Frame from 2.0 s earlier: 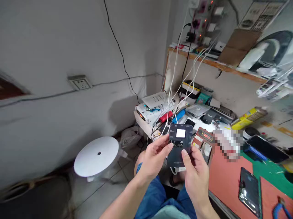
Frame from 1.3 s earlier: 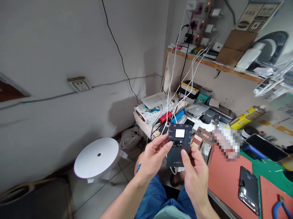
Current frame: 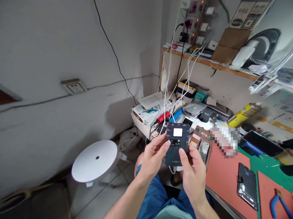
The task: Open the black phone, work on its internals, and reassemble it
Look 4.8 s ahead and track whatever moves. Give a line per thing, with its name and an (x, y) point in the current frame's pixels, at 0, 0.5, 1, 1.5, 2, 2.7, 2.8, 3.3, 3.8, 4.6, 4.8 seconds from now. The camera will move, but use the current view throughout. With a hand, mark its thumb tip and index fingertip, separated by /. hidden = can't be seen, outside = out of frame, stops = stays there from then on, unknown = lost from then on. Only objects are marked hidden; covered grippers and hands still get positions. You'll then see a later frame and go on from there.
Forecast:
dark programmer box with small display: (177, 144) (177, 144) (176, 144) (169, 144) (169, 141) (169, 139) (169, 139) (168, 138) (165, 140) (167, 143) (167, 143)
left hand: (168, 141)/(168, 132) (169, 141)/(168, 133) (165, 139)/(168, 131) (172, 150)/(171, 136) (172, 149)/(170, 135) (168, 154)/(163, 140) (168, 154)/(163, 141) (168, 150)/(163, 138) (169, 146)/(167, 131) (165, 140)/(166, 131) (164, 139)/(166, 131)
right hand: (181, 149)/(180, 143) (181, 149)/(180, 143) (182, 148)/(180, 143) (177, 148)/(178, 141) (172, 150)/(169, 145) (170, 146)/(168, 144) (170, 145)/(167, 144) (170, 147)/(167, 144) (173, 156)/(176, 148) (170, 159)/(175, 149) (169, 159)/(174, 150)

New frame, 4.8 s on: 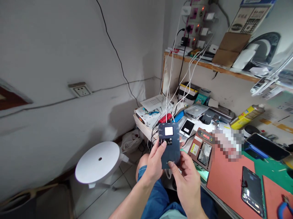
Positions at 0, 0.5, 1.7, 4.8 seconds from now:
dark programmer box with small display: (169, 145) (170, 145) (173, 144) (196, 85)
left hand: (166, 140)/(168, 133) (168, 141)/(170, 133) (162, 135)/(174, 130) unknown
right hand: (171, 161)/(176, 152) (171, 161)/(176, 151) (162, 163)/(168, 146) (263, 168)/(265, 170)

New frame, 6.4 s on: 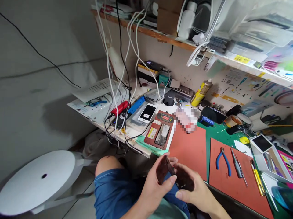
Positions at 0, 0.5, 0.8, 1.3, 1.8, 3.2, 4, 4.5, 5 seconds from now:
black phone screen assembly: (175, 174) (183, 140) (177, 145) (175, 145) (176, 145) (175, 143) (175, 145) stops
left hand: (173, 176)/(170, 155) (131, 176)/(132, 171) unknown
right hand: (177, 198)/(171, 166) (185, 147)/(182, 132) (179, 153)/(177, 138) (177, 154)/(175, 138) (178, 154)/(175, 138) (177, 151)/(176, 136) (178, 153)/(175, 138) stops

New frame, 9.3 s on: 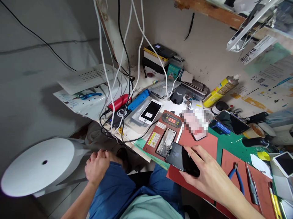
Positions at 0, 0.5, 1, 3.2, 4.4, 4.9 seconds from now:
black phone screen assembly: (182, 159) (182, 160) (181, 159) (149, 189) (152, 183) (148, 187)
blue-handled cutting pliers: (235, 173) (235, 173) (235, 173) (235, 173) (236, 173) (241, 178)
left hand: (107, 151)/(102, 150) (107, 151)/(103, 150) (106, 153)/(101, 149) (150, 160)/(169, 178) (154, 160)/(167, 180) (152, 160)/(167, 181)
right hand: (184, 168)/(183, 148) (183, 169)/(182, 149) (183, 168)/(183, 149) (220, 172)/(230, 182) (228, 171)/(236, 180) (239, 176)/(231, 177)

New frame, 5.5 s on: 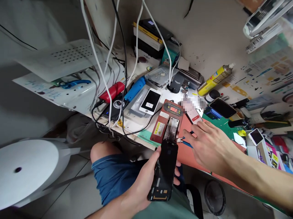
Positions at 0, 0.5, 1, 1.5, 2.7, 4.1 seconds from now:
black phone screen assembly: (164, 172) (165, 177) (169, 182) (172, 184) (168, 181) (168, 185)
blue-handled cutting pliers: (185, 142) (185, 147) (187, 150) (191, 151) (192, 149) (192, 149)
left hand: (161, 147)/(180, 166) (163, 151)/(180, 167) (170, 158)/(182, 170) (173, 163)/(182, 173) (172, 160)/(180, 174) (173, 161)/(182, 177)
right hand: (193, 144)/(183, 134) (192, 147)/(185, 138) (197, 151)/(193, 148) (202, 151)/(199, 149) (204, 144)/(200, 147) (203, 147)/(196, 146)

